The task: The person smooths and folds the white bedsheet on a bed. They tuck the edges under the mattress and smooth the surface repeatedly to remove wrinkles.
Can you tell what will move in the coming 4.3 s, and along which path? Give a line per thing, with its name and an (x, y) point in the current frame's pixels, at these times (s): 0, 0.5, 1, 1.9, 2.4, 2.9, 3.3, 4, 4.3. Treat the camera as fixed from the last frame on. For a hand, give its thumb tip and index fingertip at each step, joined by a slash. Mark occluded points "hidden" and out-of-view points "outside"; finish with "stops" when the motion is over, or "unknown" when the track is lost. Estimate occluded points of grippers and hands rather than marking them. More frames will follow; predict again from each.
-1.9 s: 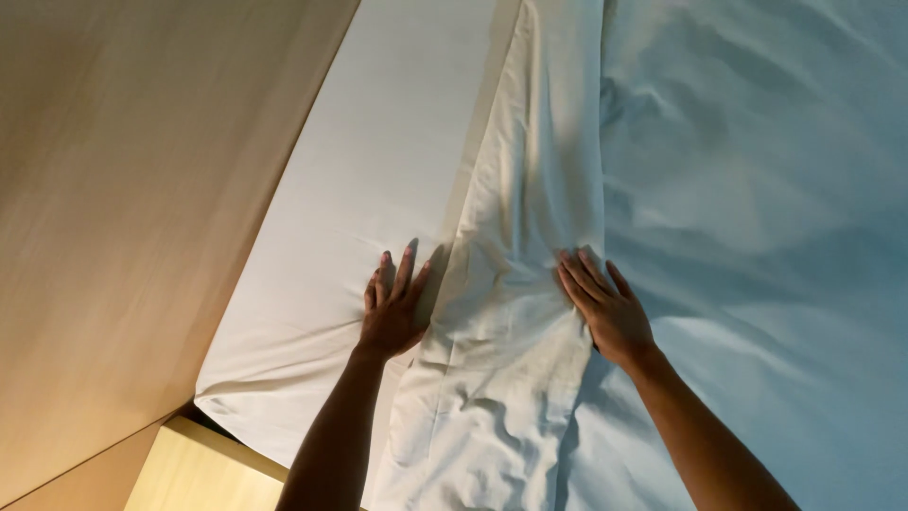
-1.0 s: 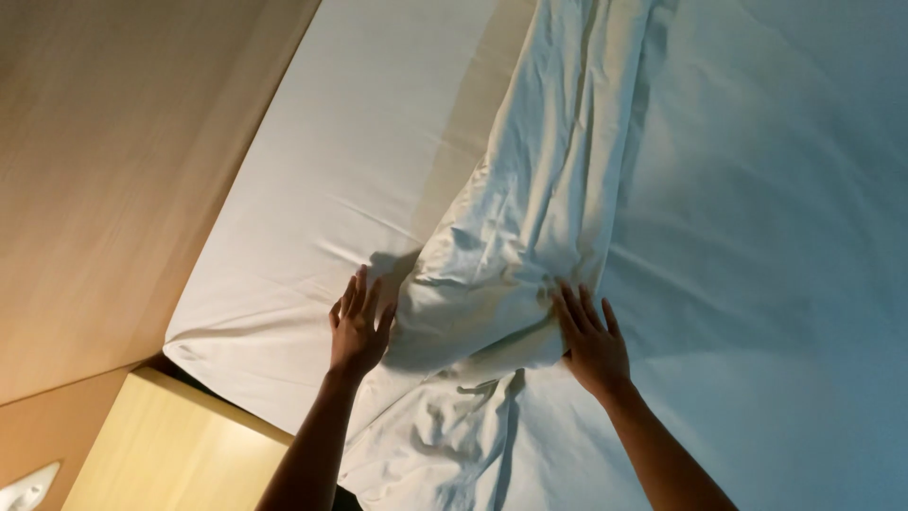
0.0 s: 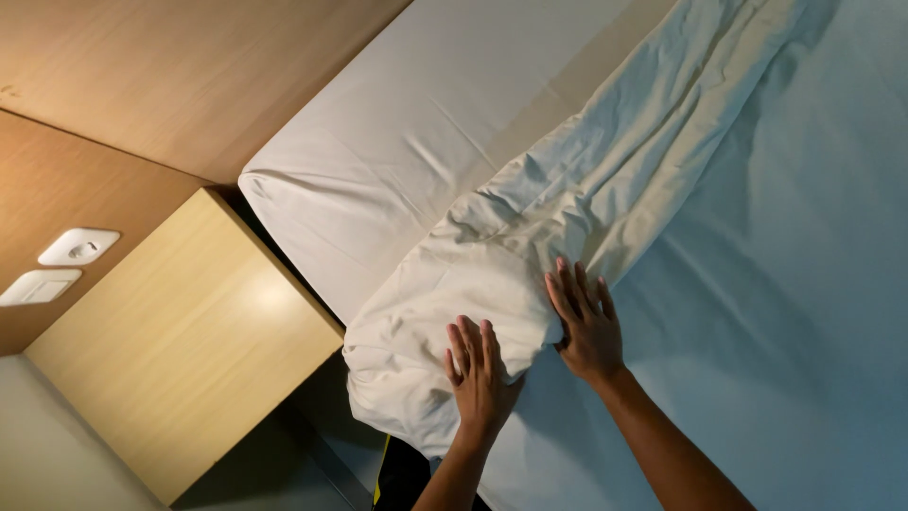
white bedsheet (duvet): (667, 291) (645, 305) (587, 320) (564, 341) (538, 325) (501, 301) (492, 290) (497, 290) (492, 296)
left hand: (526, 378)/(485, 320) (459, 415)/(443, 360) (403, 429)/(369, 397) (403, 465)/(377, 429) (376, 380)/(341, 355) (388, 333)/(346, 322) stops
right hand: (561, 321)/(549, 273) (502, 358)/(460, 325) (496, 368)/(445, 339) (462, 435)/(456, 379) (413, 351)/(399, 325) (398, 318)/(390, 286) (401, 311)/(392, 282) stops

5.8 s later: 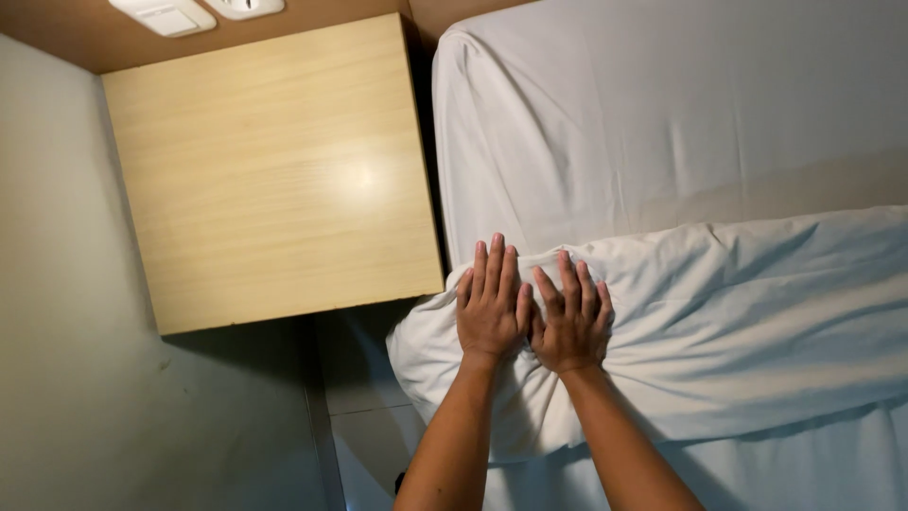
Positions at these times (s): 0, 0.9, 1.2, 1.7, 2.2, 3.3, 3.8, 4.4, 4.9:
white bedsheet (duvet): (681, 362) (758, 367) (746, 366) (752, 372) (773, 427) (852, 438) (875, 421) outside outside
left hand: (525, 284)/(508, 244) (526, 291)/(509, 247) (524, 291)/(507, 248) (527, 289)/(523, 251) (528, 292)/(525, 253) (720, 303)/(760, 257) (732, 281)/(768, 239) (721, 276)/(755, 239) (713, 274)/(744, 237)
right hand: (532, 299)/(541, 267) (587, 309)/(625, 265) (577, 312)/(614, 271) (581, 304)/(618, 265) (536, 347)/(568, 303) (680, 353)/(717, 327) (681, 352)/(715, 323) (711, 350)/(739, 321) (855, 306)/(892, 281)

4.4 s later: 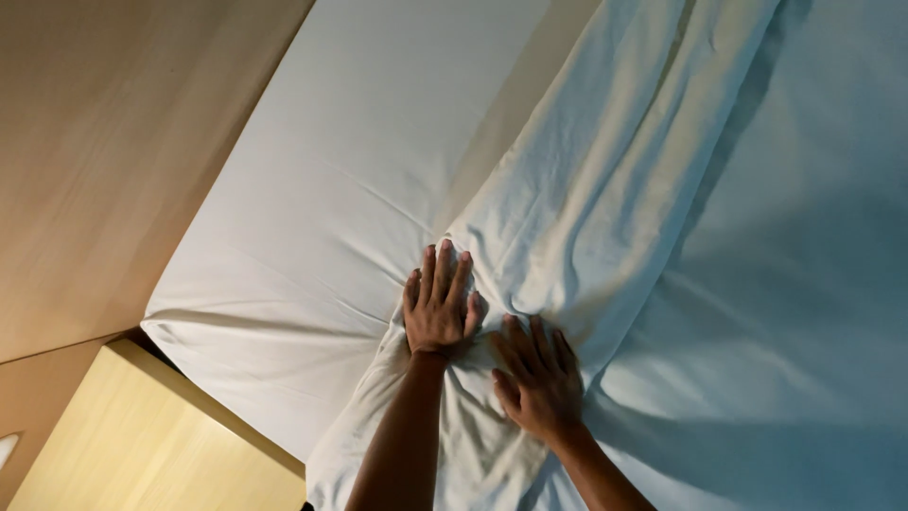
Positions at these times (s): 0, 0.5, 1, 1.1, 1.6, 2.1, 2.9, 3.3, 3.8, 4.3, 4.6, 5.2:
white bedsheet (duvet): (660, 284) (666, 249) (664, 245) (675, 240) (685, 240) (706, 205) (764, 163) (778, 144) (778, 142) (763, 164) (757, 170) (733, 182)
left hand: (472, 292)/(462, 251) (468, 293)/(459, 251) (469, 292)/(461, 251) (469, 292)/(461, 251) (473, 293)/(462, 250) (528, 244)/(513, 194) (555, 176)/(535, 128) (554, 180)/(536, 131) stops
right hand: (498, 368)/(497, 329) (561, 242)/(565, 202) (562, 237)/(573, 195) (564, 235)/(579, 194) (566, 235)/(579, 192) (564, 230)/(579, 186) (592, 233)/(608, 193) (723, 154)/(743, 95) (712, 111)/(704, 72) (708, 178)/(726, 124) (663, 204)/(636, 167) (655, 255)/(650, 202)

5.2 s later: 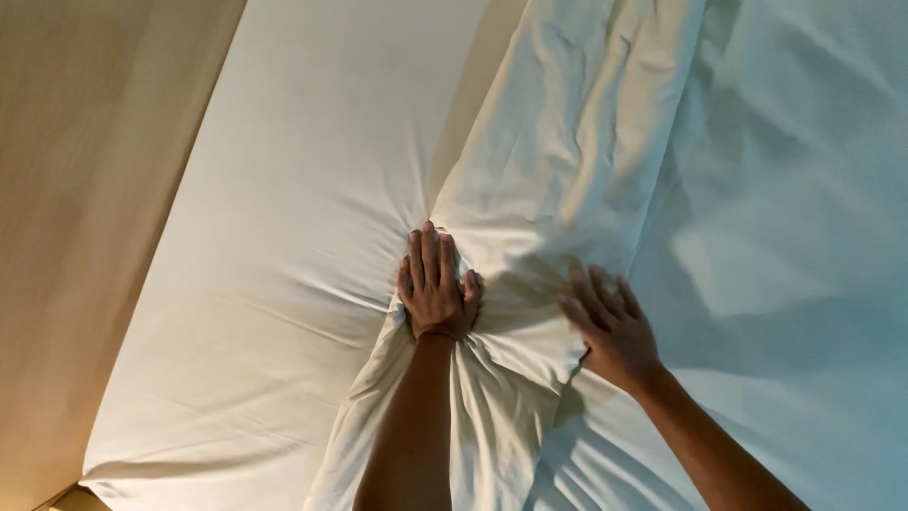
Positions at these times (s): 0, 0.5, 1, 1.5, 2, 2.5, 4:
white bedsheet (duvet): (638, 263) (635, 302) (613, 377) (598, 441) (584, 464) (584, 476) (531, 494)
left hand: (469, 274)/(441, 233) (467, 275)/(436, 233) (434, 386)/(427, 345) (391, 509)/(384, 477) outside/(336, 487) outside outside/(350, 507)
right hand: (579, 334)/(562, 290) (553, 377)/(521, 341) (562, 387)/(530, 349) (511, 457)/(467, 440) (533, 476)/(490, 447) outside outside

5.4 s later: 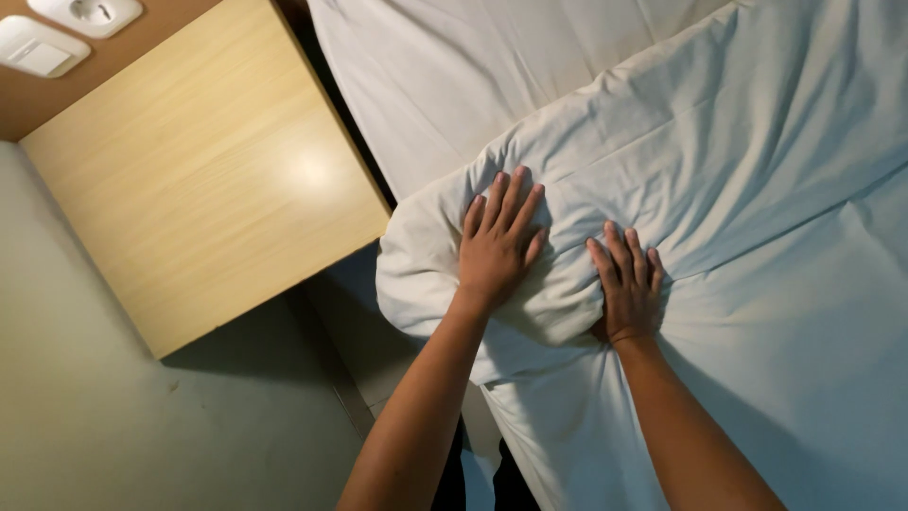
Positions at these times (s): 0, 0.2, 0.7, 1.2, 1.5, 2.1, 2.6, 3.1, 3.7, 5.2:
white bedsheet (duvet): (695, 255) (677, 265) (680, 300) (651, 287) (640, 288) (636, 266) (635, 220) (637, 198) (665, 192) (858, 259)
left hand: (542, 233)/(536, 185) (532, 306)/(520, 257) (493, 359)/(465, 316) (417, 371)/(401, 337) (442, 394)/(411, 343) (461, 237)/(427, 200) (456, 209)/(420, 175) (456, 208)/(435, 171) (455, 210)/(434, 174) (503, 382)/(483, 332)
right hand: (591, 274)/(590, 238) (598, 279)/(593, 240) (536, 330)/(494, 293) (533, 351)/(490, 306) (494, 375)/(483, 306) (509, 264)/(519, 217) (506, 249)/(512, 204) (510, 139)/(511, 92) (542, 186)/(540, 137) (544, 409)/(548, 365)

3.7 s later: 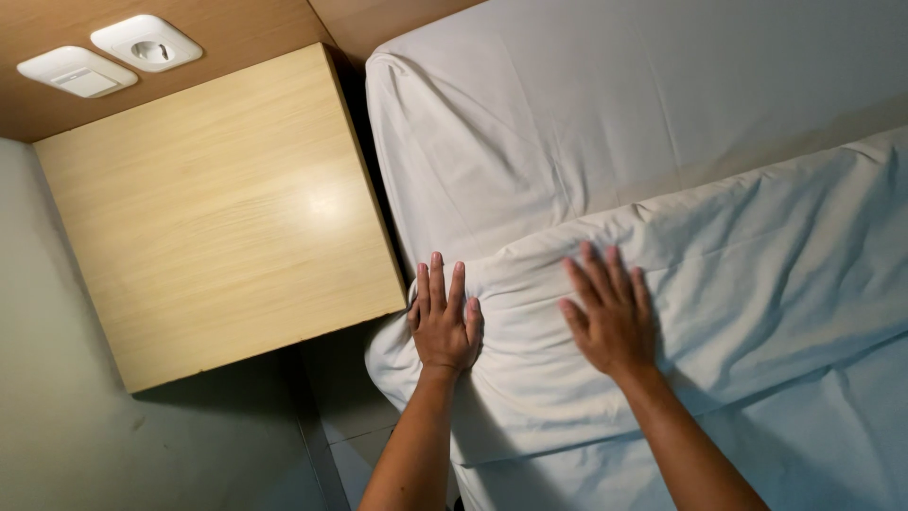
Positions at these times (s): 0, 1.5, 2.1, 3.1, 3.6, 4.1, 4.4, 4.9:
white bedsheet (duvet): (681, 341) (820, 381) stops
left hand: (473, 301)/(460, 263) (490, 485)/(481, 432) outside unknown
right hand: (564, 302)/(570, 256) outside/(538, 476) outside unknown

